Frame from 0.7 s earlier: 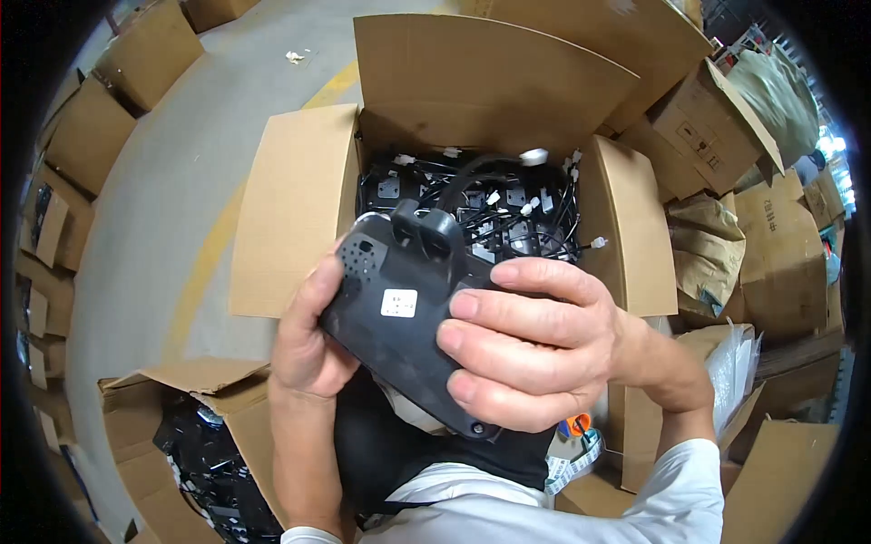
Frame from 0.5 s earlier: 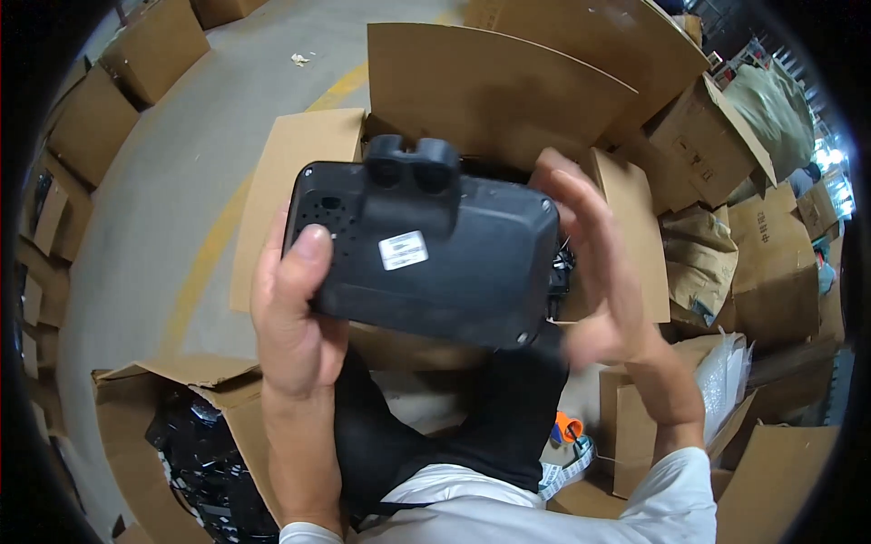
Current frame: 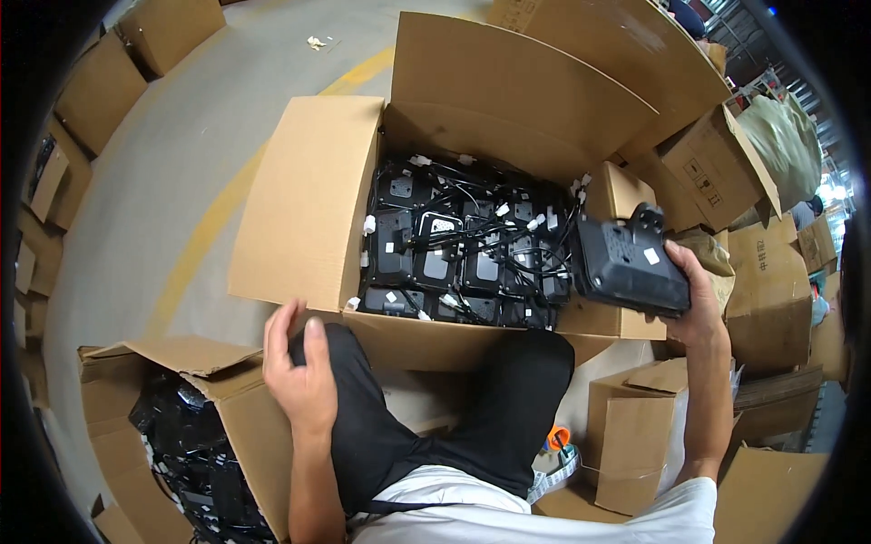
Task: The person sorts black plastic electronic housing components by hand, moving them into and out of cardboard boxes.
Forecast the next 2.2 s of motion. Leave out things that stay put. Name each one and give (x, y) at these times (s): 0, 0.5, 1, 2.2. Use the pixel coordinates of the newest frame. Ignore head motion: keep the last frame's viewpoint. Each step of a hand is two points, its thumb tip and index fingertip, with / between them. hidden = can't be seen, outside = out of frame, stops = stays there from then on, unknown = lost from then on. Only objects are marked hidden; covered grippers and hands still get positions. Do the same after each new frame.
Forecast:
black plastic housing with bracket and white label: (631, 267) (413, 289) hidden hidden
left hand: (314, 323)/(296, 304) (338, 354)/(326, 341) (343, 355)/(332, 344) outside/(157, 494)
right hand: (676, 246)/(644, 251) (429, 270)/(424, 284) (436, 289)/(447, 286) (213, 520)/(135, 467)

